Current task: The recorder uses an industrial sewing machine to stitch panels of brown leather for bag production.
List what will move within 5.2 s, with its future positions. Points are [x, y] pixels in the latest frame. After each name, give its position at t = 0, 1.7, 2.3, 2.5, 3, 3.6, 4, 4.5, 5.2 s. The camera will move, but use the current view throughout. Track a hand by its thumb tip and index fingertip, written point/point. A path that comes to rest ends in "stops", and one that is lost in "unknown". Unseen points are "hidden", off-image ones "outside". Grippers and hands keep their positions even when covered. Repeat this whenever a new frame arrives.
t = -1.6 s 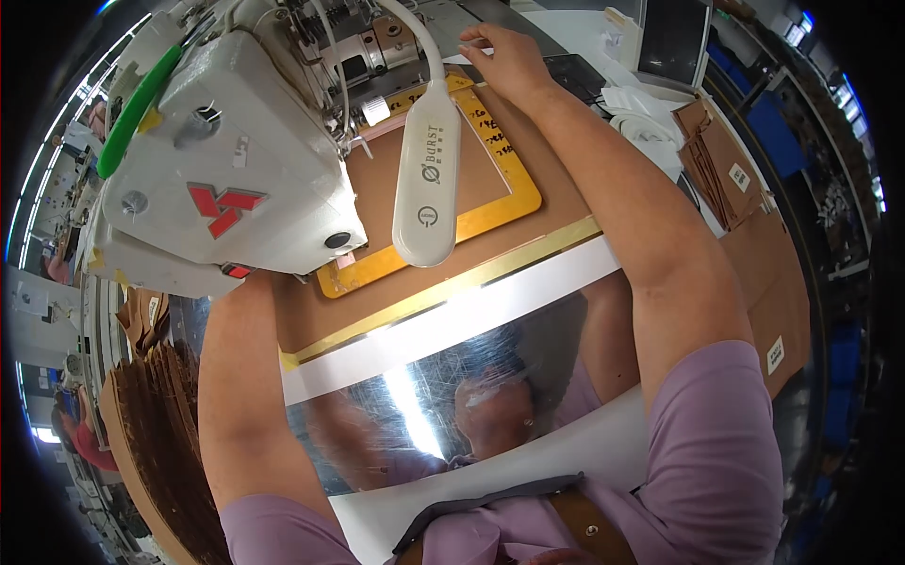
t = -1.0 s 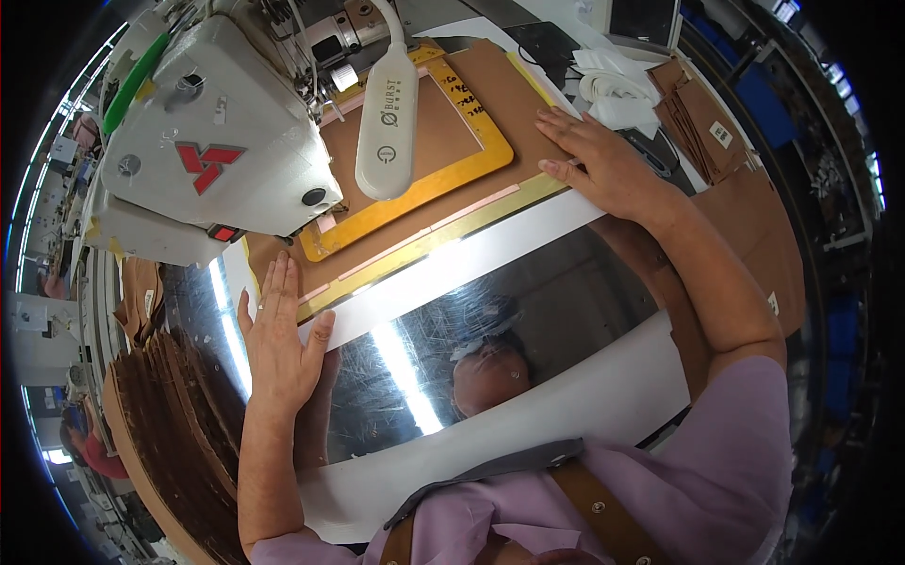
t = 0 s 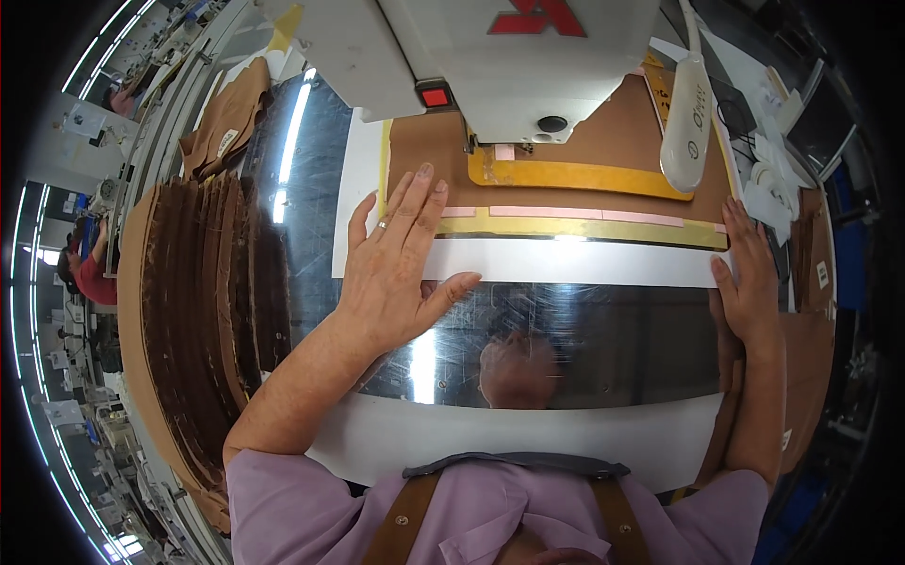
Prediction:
small brown pocket piece with white BIMBA Y LOLA label: [816, 257] [816, 257] [816, 257] [816, 257] [816, 257] [826, 278] [828, 281] [656, 339] [631, 220]
left hand: [471, 274]/[435, 185] [456, 252]/[430, 203] [440, 221]/[399, 158] [439, 215]/[397, 152] [421, 225]/[405, 177] [496, 272]/[501, 240] [494, 285]/[504, 259] [652, 279]/[652, 211] [461, 171]/[455, 165]
right hand: [717, 257]/[728, 206] [715, 262]/[719, 217] [703, 246]/[717, 202] [706, 241]/[719, 203] [775, 229]/[780, 223] [801, 215]/[808, 213] [818, 222]/[817, 213] [642, 269]/[640, 249] [616, 170]/[619, 156]

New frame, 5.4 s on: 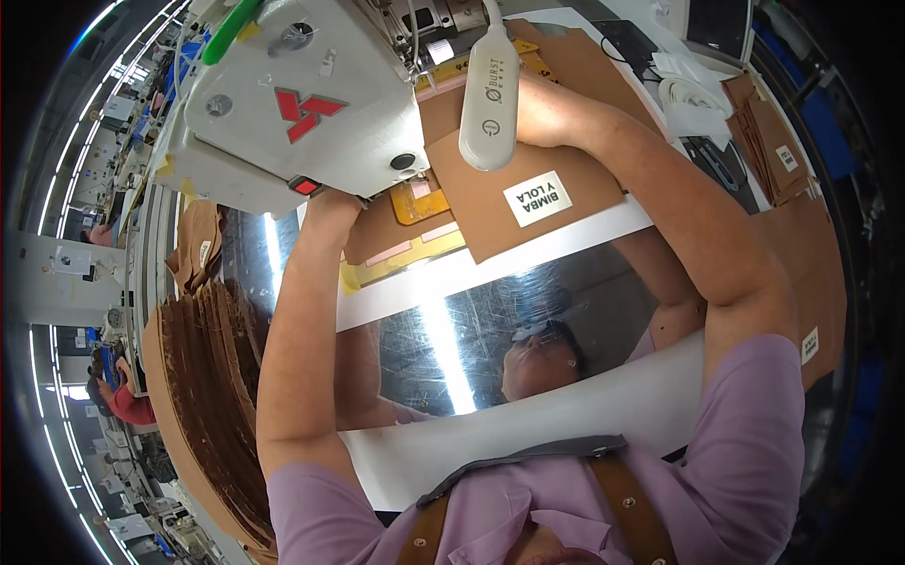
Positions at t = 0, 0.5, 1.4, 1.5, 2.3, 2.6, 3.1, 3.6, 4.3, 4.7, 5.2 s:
small brown pocket piece with white BIMBA Y LOLA label: [526, 178] [509, 169] [496, 133] [495, 128] [484, 124] [492, 124] [518, 88] [517, 95] [459, 165] [468, 161] [470, 152]
left hand: [366, 159]/[362, 148] [370, 111]/[395, 112] [368, 122]/[385, 122] [377, 121]/[388, 119] [399, 112]/[392, 100] [400, 114]/[389, 101] [363, 154]/[358, 141] [371, 189]/[368, 173] [446, 231]/[432, 189] [470, 236]/[447, 183] [484, 223]/[445, 179]
right hand: [473, 141]/[474, 122] [459, 124]/[463, 115] [521, 79]/[528, 74] [519, 72]/[524, 68] [522, 60]/[523, 64] [521, 81]/[522, 74] [419, 145]/[423, 116] [417, 150]/[411, 115] [422, 152]/[425, 119] [440, 147]/[439, 108] [432, 133]/[432, 111]

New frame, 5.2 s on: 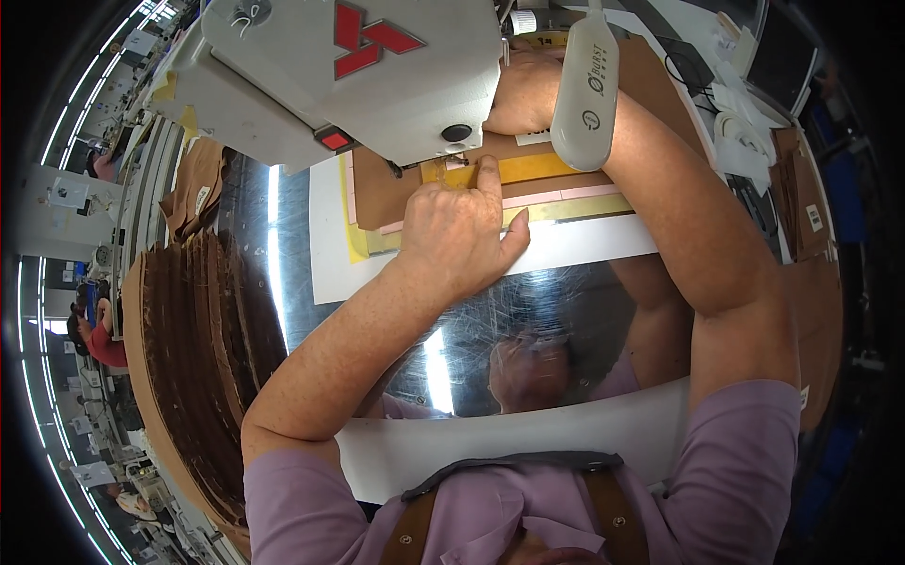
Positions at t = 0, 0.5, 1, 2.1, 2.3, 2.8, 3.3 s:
small brown pocket piece with white BIMBA Y LOLA label: [509, 138] [503, 139] [522, 151] [555, 219] [560, 217] [555, 209] [563, 260]
left hand: [513, 217]/[478, 163] [509, 216]/[477, 166] [487, 258]/[459, 200] [509, 343]/[482, 281] [459, 258]/[403, 221] [362, 117]/[283, 113] [410, 496]/[394, 489]
right hand: [472, 111]/[474, 88] [465, 103]/[470, 85] [467, 123]/[472, 114] [504, 199]/[501, 164] [511, 195]/[507, 158] [497, 192]/[495, 152] [641, 462]/[643, 432]

